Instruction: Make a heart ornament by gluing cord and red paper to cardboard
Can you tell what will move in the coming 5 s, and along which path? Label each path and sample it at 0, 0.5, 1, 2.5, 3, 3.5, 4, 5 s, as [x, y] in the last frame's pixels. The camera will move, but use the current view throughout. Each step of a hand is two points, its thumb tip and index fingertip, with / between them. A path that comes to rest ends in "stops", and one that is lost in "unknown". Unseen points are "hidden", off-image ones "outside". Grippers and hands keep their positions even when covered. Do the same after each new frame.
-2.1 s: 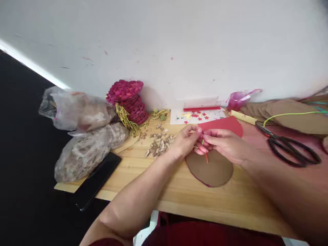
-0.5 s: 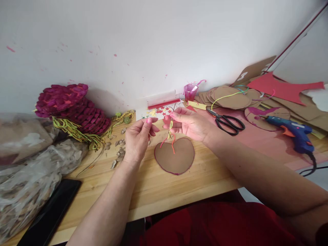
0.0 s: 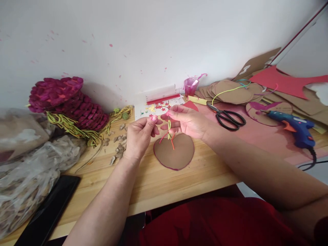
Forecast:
yellow and orange cord bundle: [170, 132] [170, 133] [169, 133] [160, 126] [159, 126] [158, 126] [158, 127] [159, 129]
left hand: [157, 116]/[162, 123] [158, 117]/[163, 124] [170, 125]/[169, 126] [154, 117]/[151, 119] [147, 113]/[147, 116] [142, 113]/[142, 114] [142, 113]/[143, 115] [148, 114]/[145, 119]
right hand: [166, 113]/[170, 114] [165, 113]/[168, 114] [163, 117]/[166, 118] [161, 129]/[163, 133] [160, 130]/[162, 134] [159, 131]/[162, 135] [160, 128]/[160, 128] [160, 129]/[164, 132]

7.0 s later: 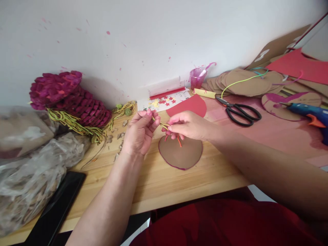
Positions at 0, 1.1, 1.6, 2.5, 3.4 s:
yellow and orange cord bundle: [166, 128] [164, 127] [170, 135] [170, 130] [170, 127]
left hand: [152, 111]/[149, 115] [155, 113]/[150, 116] [165, 117]/[159, 120] [170, 117]/[171, 122] [170, 115]/[173, 120]
right hand: [168, 130]/[166, 135] [164, 127]/[166, 137] [163, 127]/[160, 126] [166, 114]/[172, 116] [169, 110]/[178, 115]

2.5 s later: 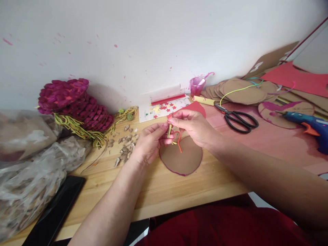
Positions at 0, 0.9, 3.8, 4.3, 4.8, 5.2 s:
yellow and orange cord bundle: [171, 135] [171, 132] [169, 137] [169, 137] [176, 133] [177, 132]

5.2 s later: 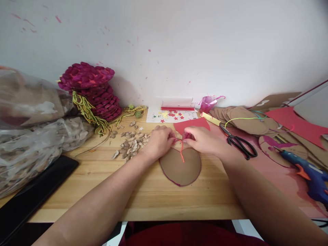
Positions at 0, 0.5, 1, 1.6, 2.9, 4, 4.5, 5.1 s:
yellow and orange cord bundle: [180, 141] [179, 144] [180, 141] [182, 140] [182, 135] [182, 141] [181, 144] [177, 136]
left hand: [173, 138]/[173, 140] [187, 138]/[181, 137] [187, 134]/[185, 139] [186, 130]/[183, 137] [184, 134]/[184, 135] [185, 130]/[185, 135] [188, 135]/[186, 137] [176, 124]/[173, 125]
right hand: [186, 140]/[186, 141] [188, 125]/[190, 126] [190, 121]/[192, 122] [181, 130]/[177, 130] [193, 118]/[194, 121] [184, 126]/[184, 128] [182, 125]/[181, 129] [177, 133]/[181, 131]

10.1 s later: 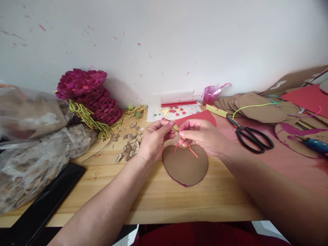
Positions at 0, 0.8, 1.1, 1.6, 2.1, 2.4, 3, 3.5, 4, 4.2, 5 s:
left hand: [177, 123]/[173, 126] [178, 124]/[173, 126] [177, 123]/[173, 128] [181, 128]/[175, 122] [181, 131]/[177, 121] [181, 131]/[177, 121] [182, 132]/[179, 121] [180, 132]/[177, 121] stops

